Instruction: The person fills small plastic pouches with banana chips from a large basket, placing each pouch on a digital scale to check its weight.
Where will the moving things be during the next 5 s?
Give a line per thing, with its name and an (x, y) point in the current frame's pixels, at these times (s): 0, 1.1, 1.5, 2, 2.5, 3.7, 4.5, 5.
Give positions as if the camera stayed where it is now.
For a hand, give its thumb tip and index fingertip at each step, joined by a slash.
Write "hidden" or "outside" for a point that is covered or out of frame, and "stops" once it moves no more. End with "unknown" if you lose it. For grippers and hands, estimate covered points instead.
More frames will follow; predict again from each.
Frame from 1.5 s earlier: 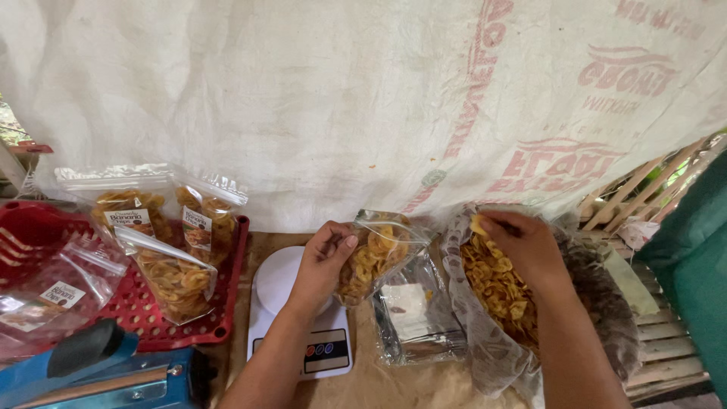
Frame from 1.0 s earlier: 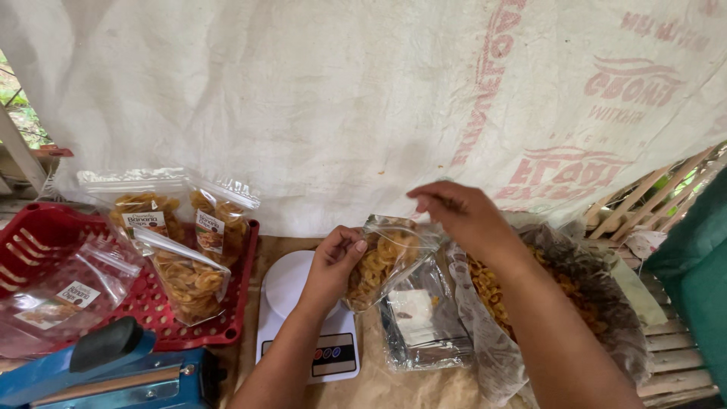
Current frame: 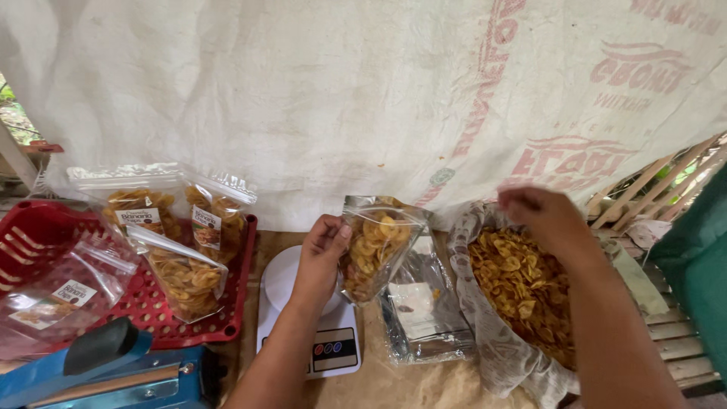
clear zip pouch of banana chips: (378, 245) (376, 245) (376, 246) (376, 245) (374, 243) (374, 244) (333, 233) (312, 226)
left hand: (348, 226)/(346, 231) (349, 228)/(347, 233) (349, 228)/(347, 233) (349, 227)/(347, 234) (348, 226)/(346, 232) (347, 228)/(345, 232) (307, 215)/(307, 217) (279, 220)/(273, 219)
right hand: (509, 208)/(505, 201) (507, 245)/(512, 239) (498, 260)/(498, 252) (490, 270)/(494, 263) (517, 242)/(512, 237) (402, 201)/(395, 183) (469, 216)/(463, 203) (533, 278)/(544, 273)

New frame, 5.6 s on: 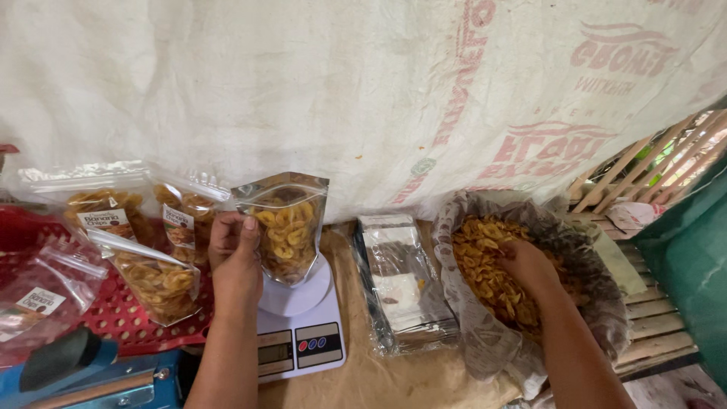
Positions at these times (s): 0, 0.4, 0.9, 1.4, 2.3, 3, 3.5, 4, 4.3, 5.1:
clear zip pouch of banana chips: (287, 228) (291, 231) (302, 235) (299, 235) (307, 239) (300, 237) (300, 234) (306, 236) (310, 240) (312, 237)
left hand: (251, 221)/(247, 221) (256, 221)/(253, 221) (270, 225)/(267, 226) (266, 225)/(262, 225) (274, 227)/(272, 228) (268, 226)/(266, 225) (269, 225)/(266, 225) (274, 225)/(272, 225) (277, 228)/(275, 228) (280, 228)/(277, 229)
right hand: (500, 259)/(503, 249) (504, 241)/(505, 236) (336, 185)/(332, 172) (483, 187)/(475, 178) (437, 202)/(435, 192) (501, 190)/(492, 179) (508, 246)/(512, 240) (524, 232)/(516, 226) (516, 223)/(509, 222) (515, 264)/(518, 260)

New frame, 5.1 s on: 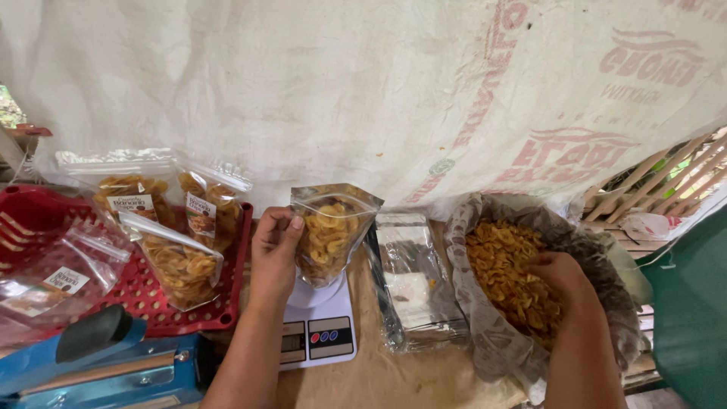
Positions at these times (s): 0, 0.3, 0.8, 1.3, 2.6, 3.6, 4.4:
pinch of banana chips: hidden (486, 229) (366, 187) hidden hidden hidden hidden
right hand: (526, 270)/(529, 266) (491, 228)/(497, 224) (342, 195)/(342, 182) (349, 188)/(344, 168) (523, 255)/(525, 244) (534, 247)/(536, 243) (528, 250)/(532, 248)

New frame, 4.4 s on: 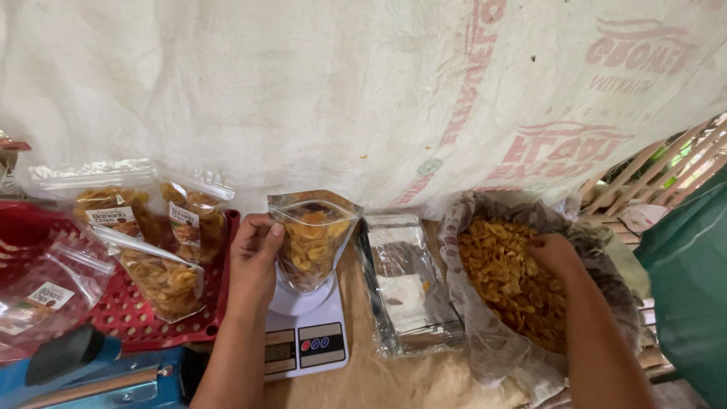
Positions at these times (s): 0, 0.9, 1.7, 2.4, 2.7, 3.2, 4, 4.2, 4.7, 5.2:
clear zip pouch of banana chips: (311, 240) (317, 242) (322, 246) (324, 240) (313, 239) (296, 236) stops
left hand: (279, 231)/(275, 229) (286, 231)/(282, 231) (294, 233)/(292, 232) (301, 241)/(301, 237) (282, 231)/(278, 229) (263, 229)/(258, 228) stops
right hand: (526, 247)/(530, 245) (489, 208)/(486, 207) (332, 186)/(317, 172) (348, 221)/(337, 211) (356, 212)/(343, 212) (481, 253)/(494, 223) (524, 260)/(524, 253) (536, 285)/(537, 275) (529, 260)/(525, 252) (526, 244)/(527, 237)

